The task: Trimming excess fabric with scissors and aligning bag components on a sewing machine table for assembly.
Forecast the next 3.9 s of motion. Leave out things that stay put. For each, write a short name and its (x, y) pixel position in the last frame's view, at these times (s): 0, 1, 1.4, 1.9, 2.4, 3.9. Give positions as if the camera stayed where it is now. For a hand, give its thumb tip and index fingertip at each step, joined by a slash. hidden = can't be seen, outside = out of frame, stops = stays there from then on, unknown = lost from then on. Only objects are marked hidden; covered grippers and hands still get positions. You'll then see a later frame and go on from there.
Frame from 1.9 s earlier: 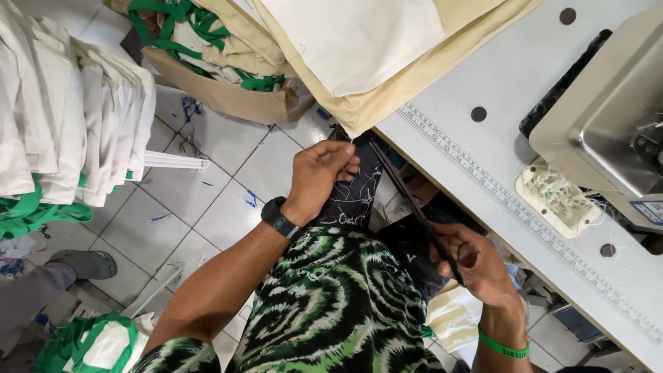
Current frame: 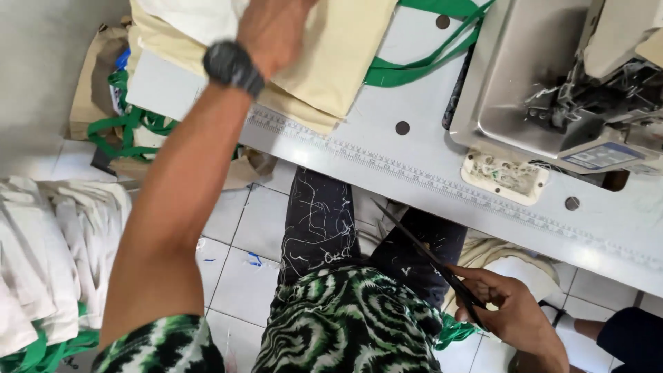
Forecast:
black tailor's scissors: (437, 265) (407, 227) (364, 205) (378, 207) (473, 279) (420, 219)
cream tote bag with green handles: hidden (278, 65) (278, 65) (278, 65) (266, 12) (275, 78)
right hand: (466, 306)/(447, 269) (428, 270)/(416, 234) (387, 237)/(375, 215) (406, 252)/(394, 221) (487, 324)/(480, 286) (453, 276)/(425, 226)

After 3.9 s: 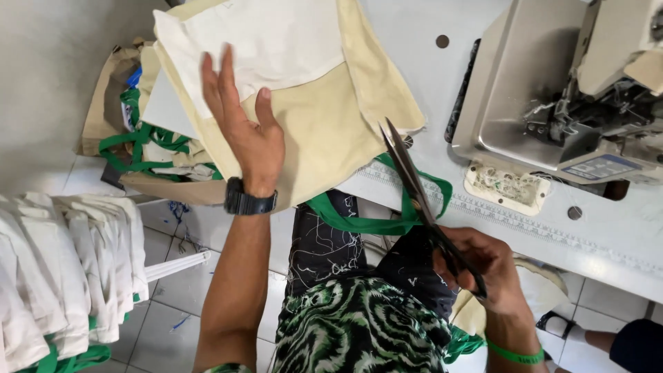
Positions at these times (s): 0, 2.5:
black tailor's scissors: (433, 226) (643, 241)
cream tote bag with green handles: (290, 93) (320, 39)
left hand: (270, 88)/(240, 63) outside
right hand: (468, 281)/(438, 233) (650, 256)/(653, 241)

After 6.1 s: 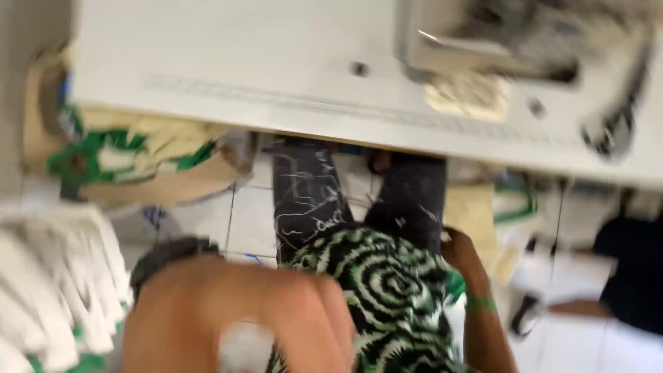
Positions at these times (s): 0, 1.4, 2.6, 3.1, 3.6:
cream tote bag with green handles: hidden (124, 68) (134, 99) (48, 81) (171, 224)
right hand: (444, 241)/(440, 225) (133, 106)/(92, 42) (134, 100)/(96, 34) (131, 93)/(116, 29) (230, 189)/(201, 153)

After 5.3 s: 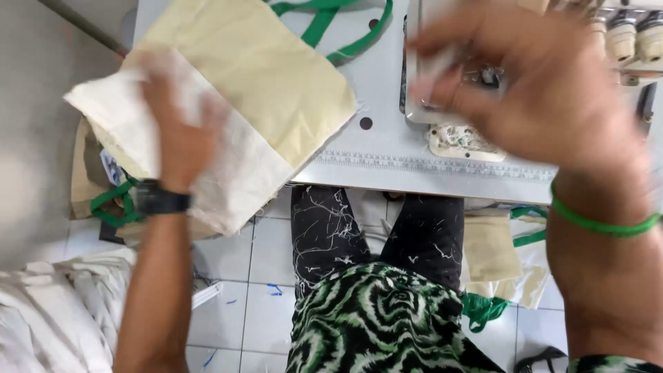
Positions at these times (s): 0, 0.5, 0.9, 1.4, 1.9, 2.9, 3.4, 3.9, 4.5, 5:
cream tote bag with green handles: (223, 109) (224, 97) (242, 114) (250, 110) (346, 160) (347, 164) (365, 161) (308, 188) (396, 144) (409, 132)
left hand: (195, 94)/(156, 69) (333, 124)/(329, 114) (273, 81)/(280, 100) (306, 79)/(316, 28) (367, 116)/(358, 37) (381, 81)/(384, 68) (411, 67)/(411, 67) (321, 72)/(321, 74) (506, 88)/(489, 79) (509, 78)/(495, 68)
right hand: (428, 68)/(428, 60) (374, 146)/(380, 129) (326, 116)/(341, 115) (335, 118)/(340, 126) (415, 127)/(407, 121) (429, 139)/(424, 129) (410, 152)/(431, 127) (329, 149)/(345, 123) (456, 171)/(460, 189) (470, 160)/(463, 172)

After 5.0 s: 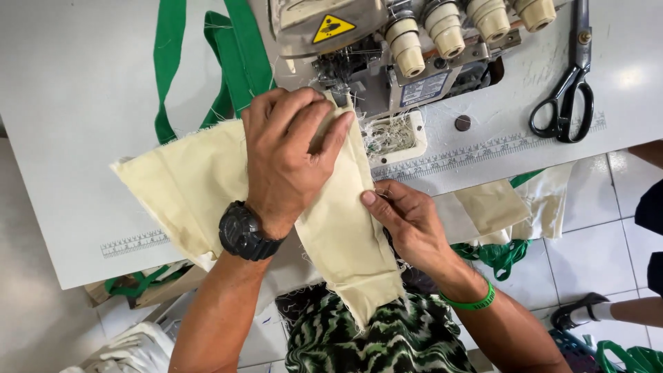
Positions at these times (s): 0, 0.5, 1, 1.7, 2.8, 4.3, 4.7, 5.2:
cream tote bag with green handles: (280, 202) (285, 203) (274, 197) (257, 181) (264, 180) (263, 166) (248, 147) (251, 143)
left hand: (353, 115)/(331, 111) (339, 134)/(332, 110) (317, 108)/(310, 73) (206, 172)/(153, 163) (331, 152)/(330, 122) (330, 137)/(338, 127) (327, 138)/(325, 120) (318, 109)/(318, 95)
right hand: (367, 197)/(366, 208) (369, 213)/(377, 226) (350, 178)/(364, 197) (371, 220)/(393, 236) (379, 247)/(385, 257) (382, 216)/(383, 224) (370, 231)/(365, 229) (367, 211)/(363, 210)

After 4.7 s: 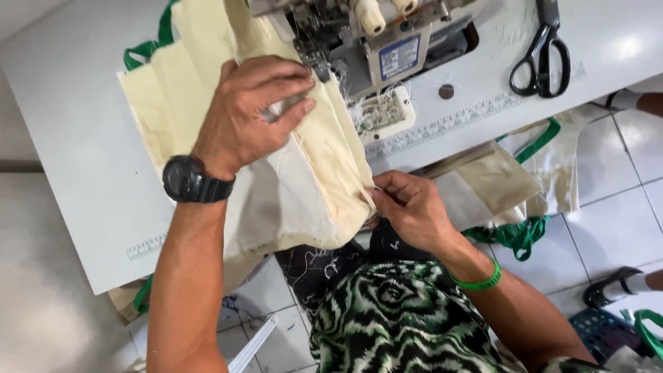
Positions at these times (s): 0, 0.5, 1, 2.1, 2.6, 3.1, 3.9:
cream tote bag with green handles: (249, 130) (251, 126) (235, 104) (226, 122) (216, 120) (210, 116) (213, 109)
left hand: (315, 110)/(312, 96) (305, 89)/(304, 77) (289, 47)/(275, 57) (294, 168)/(324, 140) (299, 153)/(325, 135) (333, 151)/(330, 142) (325, 134)/(326, 126)
right hand: (368, 197)/(364, 198) (362, 177)/(360, 179) (347, 142)/(345, 145) (442, 198)/(446, 156) (554, 164)/(561, 134) (345, 146)/(338, 142) (343, 126)/(341, 126)

